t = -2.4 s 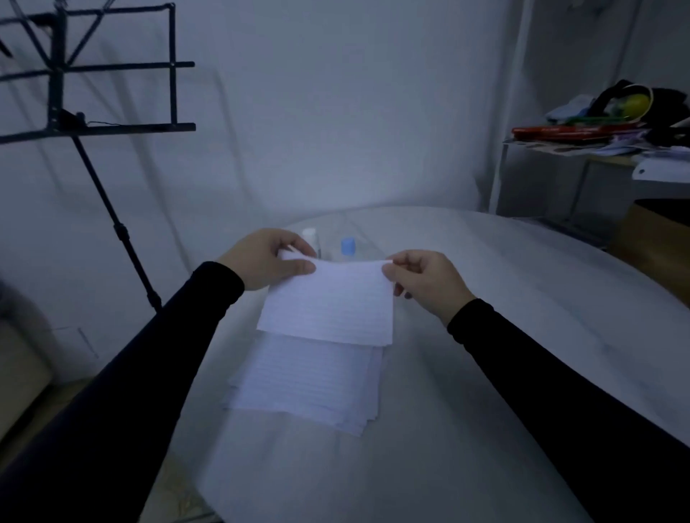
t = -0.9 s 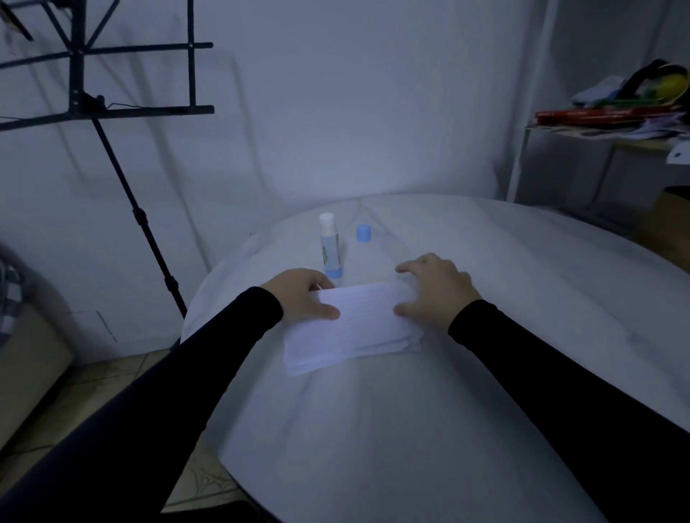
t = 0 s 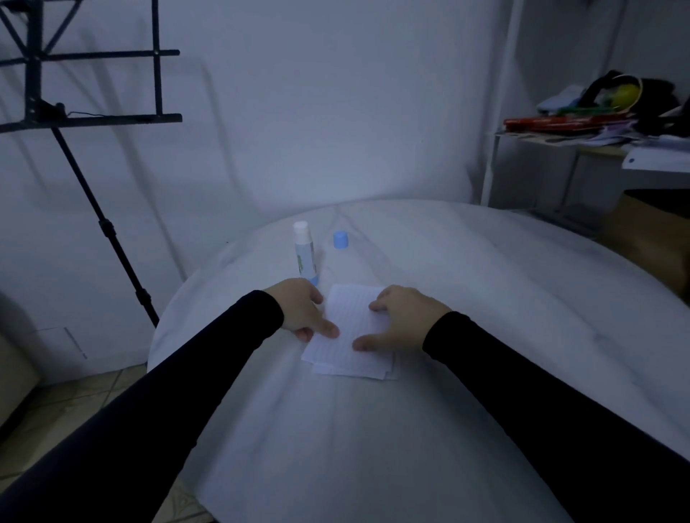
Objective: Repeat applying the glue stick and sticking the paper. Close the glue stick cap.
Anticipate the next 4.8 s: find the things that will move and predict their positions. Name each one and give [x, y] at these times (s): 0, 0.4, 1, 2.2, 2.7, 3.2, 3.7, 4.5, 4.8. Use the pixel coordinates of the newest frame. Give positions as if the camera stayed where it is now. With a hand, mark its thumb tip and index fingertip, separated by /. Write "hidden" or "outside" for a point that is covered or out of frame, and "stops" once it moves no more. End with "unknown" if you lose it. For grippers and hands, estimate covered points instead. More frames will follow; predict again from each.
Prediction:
stack of lined paper: [351, 332] [397, 304] [407, 280] [397, 283] stops
glue stick with panda label: [305, 252] [305, 252] [305, 252] [385, 217] [389, 221] [382, 220] [389, 222] [381, 225] [376, 231]
left hand: [340, 333]/[321, 305] [381, 311]/[366, 283] [388, 280]/[380, 265] [372, 242]/[370, 242] [373, 242]/[374, 257] [376, 252]/[373, 250] [370, 242]/[377, 251] [379, 257]/[373, 254] [376, 266]/[366, 259]
right hand: [351, 344]/[370, 302] [397, 314]/[401, 280] [405, 266]/[402, 249] [382, 219]/[378, 223] [385, 225]/[378, 230] [381, 224]/[375, 229] [388, 226]/[379, 222] [375, 225]/[369, 229] [372, 229]/[367, 230]

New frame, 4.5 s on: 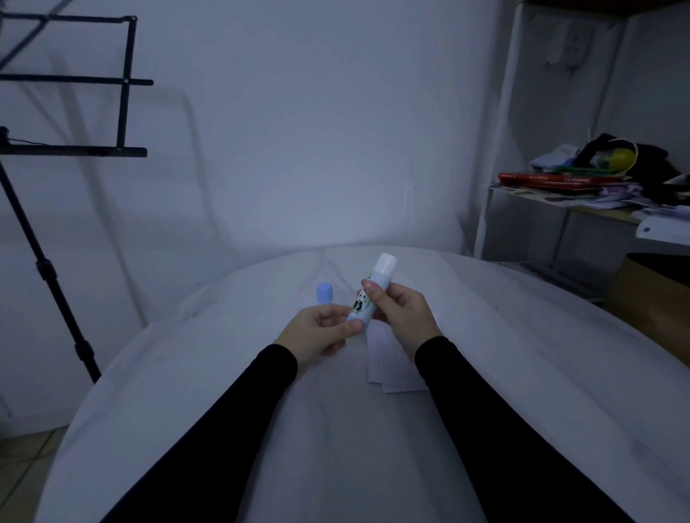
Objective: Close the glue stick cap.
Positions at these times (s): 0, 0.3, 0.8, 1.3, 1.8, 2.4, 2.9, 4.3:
left hand: [368, 326]/[361, 320] [364, 335]/[352, 325] [368, 341]/[357, 331] [361, 339]/[362, 341] [365, 346]/[358, 337] [367, 344]/[354, 335] [365, 329]/[369, 327] [329, 299]/[327, 302]

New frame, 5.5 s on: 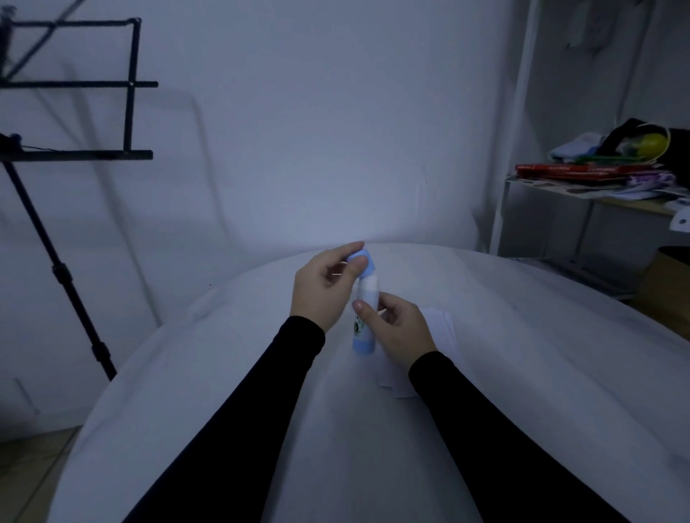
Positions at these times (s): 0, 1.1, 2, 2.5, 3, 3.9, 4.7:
stack of lined paper: [429, 343] [429, 343] [429, 343] [429, 343] [429, 343] [429, 343] [410, 348]
glue stick with panda label: [365, 313] [366, 318] [364, 327] [362, 323] [365, 320] [369, 315] [356, 314]
blue glue stick cap: [361, 262] [361, 277] [358, 289] [359, 285] [367, 286] [369, 280] [356, 285]
left hand: [358, 258]/[362, 243] [370, 270]/[371, 265] [364, 284]/[367, 277] [372, 277]/[372, 271] [362, 279]/[375, 274] [366, 296]/[367, 285] [369, 330]/[356, 311]
right hand: [355, 301]/[358, 312] [354, 307]/[357, 319] [351, 315]/[357, 326] [350, 312]/[359, 329] [354, 307]/[353, 312] [357, 313]/[359, 315] [393, 359]/[411, 333]

